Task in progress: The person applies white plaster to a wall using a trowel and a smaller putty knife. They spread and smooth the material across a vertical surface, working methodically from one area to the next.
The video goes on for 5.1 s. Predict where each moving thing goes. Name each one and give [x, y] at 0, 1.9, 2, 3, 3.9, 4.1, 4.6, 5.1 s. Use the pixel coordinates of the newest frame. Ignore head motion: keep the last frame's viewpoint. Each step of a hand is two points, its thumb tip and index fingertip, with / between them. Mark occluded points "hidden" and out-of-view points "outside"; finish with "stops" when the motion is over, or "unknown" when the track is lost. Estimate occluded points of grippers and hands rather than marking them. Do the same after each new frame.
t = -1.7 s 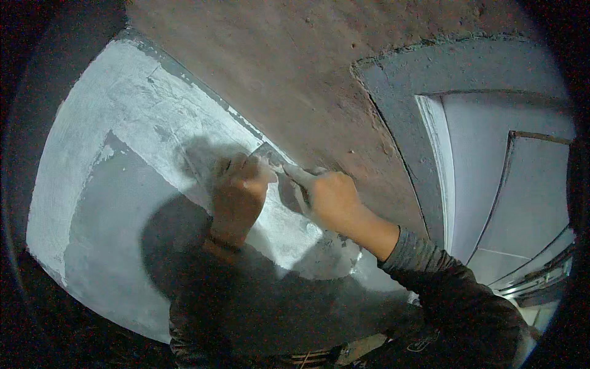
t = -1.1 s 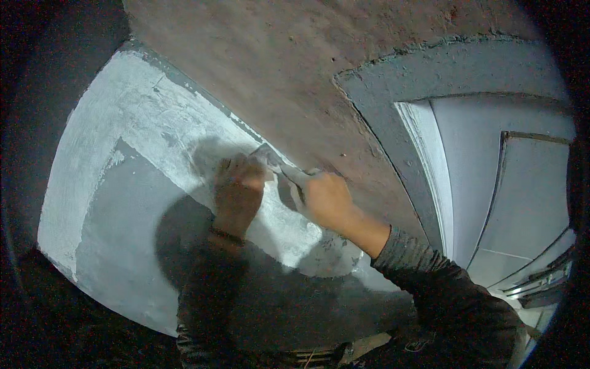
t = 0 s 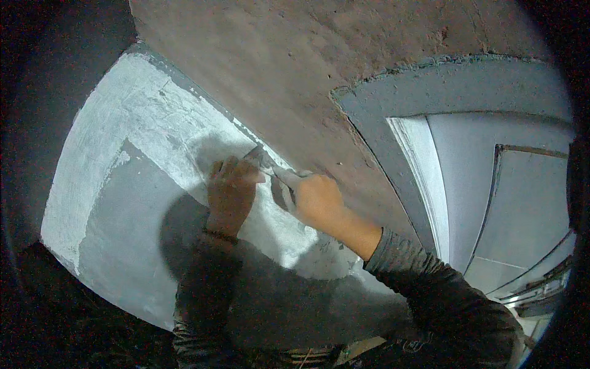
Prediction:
metal putty knife: [270, 167] [254, 157] [251, 150] [270, 169] [256, 164] [261, 170] [268, 176] [258, 168]
left hand: [255, 175]/[257, 175] [230, 156]/[227, 157] [228, 156]/[226, 156] [254, 178]/[251, 173] [244, 172]/[244, 161] [245, 172]/[247, 158] [251, 173]/[251, 167] [248, 171]/[248, 166]
right hand: [288, 192]/[281, 174] [262, 178]/[257, 158] [261, 178]/[256, 157] [287, 196]/[281, 174] [271, 191]/[265, 173] [270, 191]/[266, 167] [276, 198]/[271, 174] [273, 195]/[268, 173]

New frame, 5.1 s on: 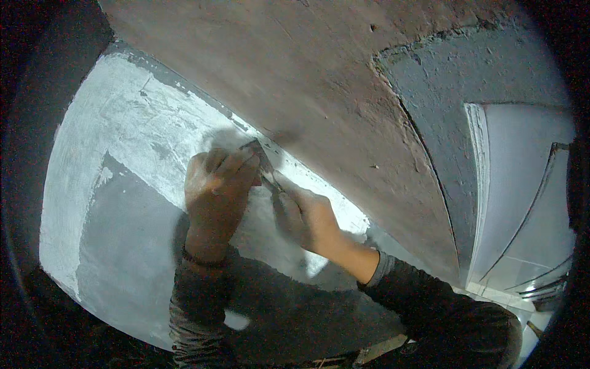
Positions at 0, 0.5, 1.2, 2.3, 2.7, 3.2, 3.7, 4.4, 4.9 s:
metal putty knife: [267, 172] [289, 184] [298, 191] [407, 274] [456, 277] [472, 278] [471, 276] [457, 281] [448, 283]
reddish folded sandpaper: [255, 179] [279, 193] hidden [229, 133] [237, 129] [228, 108] hidden hidden hidden
left hand: [256, 178]/[255, 171] [267, 189]/[268, 185] [291, 200]/[291, 197] [232, 144]/[213, 123] [241, 133]/[210, 124] [235, 113]/[214, 118] [261, 133]/[252, 128] [259, 123]/[251, 125] [262, 145]/[250, 141]
right hand: [288, 203]/[281, 177] [295, 213]/[290, 184] [314, 221]/[310, 198] [420, 288]/[417, 280] [465, 289]/[463, 277] [477, 292]/[476, 280] [477, 289]/[476, 277] [463, 292]/[461, 283] [456, 293]/[453, 283]

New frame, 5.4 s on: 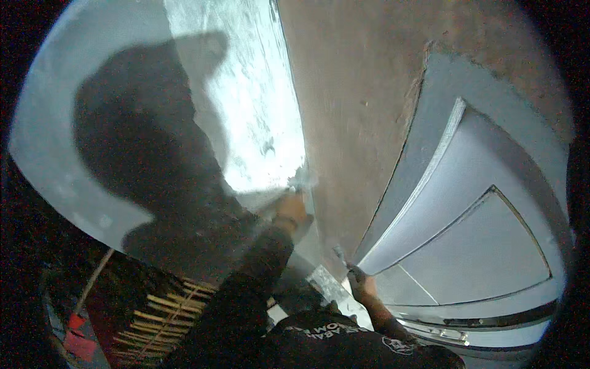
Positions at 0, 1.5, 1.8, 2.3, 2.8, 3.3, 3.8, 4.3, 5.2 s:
metal putty knife: [344, 261] [202, 183] [214, 108] [202, 110] [223, 114] [224, 117] [200, 110] [177, 107] [130, 145]
reddish folded sandpaper: [297, 185] [306, 90] [280, 30] [306, 66] [315, 122] [311, 196] [282, 127] [248, 46] [244, 68]
left hand: [305, 194]/[300, 188] [214, 185]/[216, 180] [225, 124]/[211, 134] [219, 115]/[211, 122] [228, 121]/[219, 130] [230, 126]/[221, 136] [217, 122]/[208, 137] [189, 121]/[188, 107] [150, 137]/[151, 119]
right hand: [350, 275]/[351, 265] [298, 99]/[314, 105] [276, 44]/[291, 42] [304, 91]/[310, 84] [306, 129]/[317, 128] [310, 190]/[314, 185] [282, 159]/[279, 141] [265, 85]/[262, 65] [248, 106]/[240, 79]

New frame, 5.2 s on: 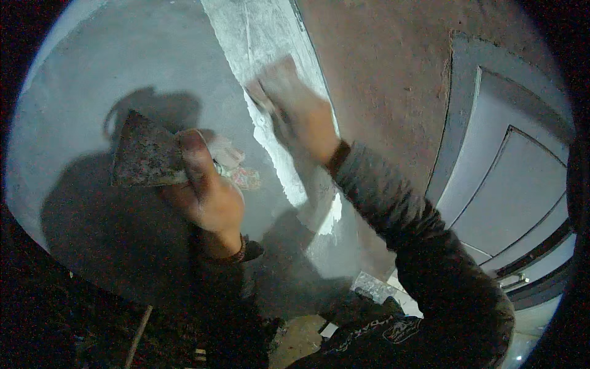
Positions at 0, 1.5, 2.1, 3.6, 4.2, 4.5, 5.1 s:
metal putty knife: [175, 164] [340, 203] [332, 73] [319, 69] [313, 66] [307, 59] [308, 53]
reddish folded sandpaper: [272, 78] [352, 263] [231, 79] [230, 24] [238, 26] stops
left hand: [199, 152]/[198, 132] [348, 202]/[356, 206] [240, 103]/[223, 82] [213, 33]/outside [221, 38]/[239, 3] [223, 38]/[240, 3] [217, 41]/[238, 4]
right hand: [283, 116]/[271, 90] [359, 257]/[347, 250] [350, 111]/[343, 93] [330, 89]/[323, 70] [317, 92]/[318, 74] [314, 86]/[313, 70] [311, 80]/[312, 63]

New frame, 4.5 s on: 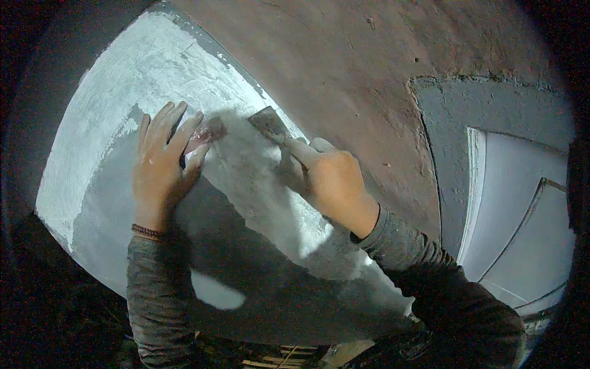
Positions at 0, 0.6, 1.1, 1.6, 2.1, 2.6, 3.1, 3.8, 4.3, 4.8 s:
metal putty knife: [280, 137] [276, 133] [268, 116] [246, 96] [294, 152] [290, 144] [290, 142] [305, 165] [301, 168] [300, 164]
right hand: [291, 163]/[289, 145] [282, 161]/[284, 140] [271, 153]/[281, 131] [260, 144]/[264, 102] [318, 185]/[309, 164] [308, 170]/[299, 150] [309, 172]/[300, 151] [322, 190]/[314, 168] [316, 189]/[309, 169] [312, 190]/[306, 169]

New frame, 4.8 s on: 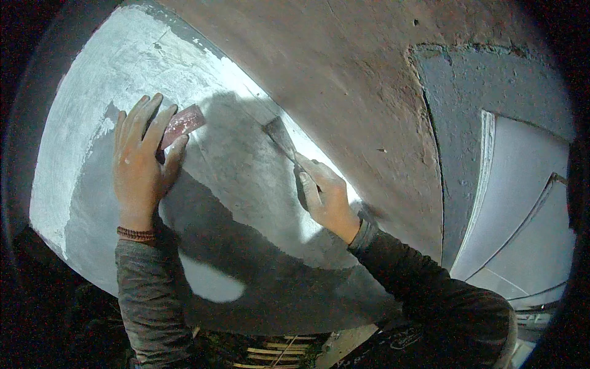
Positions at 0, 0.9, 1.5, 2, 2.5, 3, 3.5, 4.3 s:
metal putty knife: [289, 150] [265, 134] [276, 129] [233, 87] [240, 96] [229, 81] [207, 64] [205, 70]
right hand: [303, 177]/[296, 156] [286, 159]/[277, 138] [287, 157]/[280, 134] [252, 129]/[252, 104] [257, 123]/[252, 100] [245, 103]/[244, 91] [230, 90]/[223, 72] [213, 92]/[212, 70]

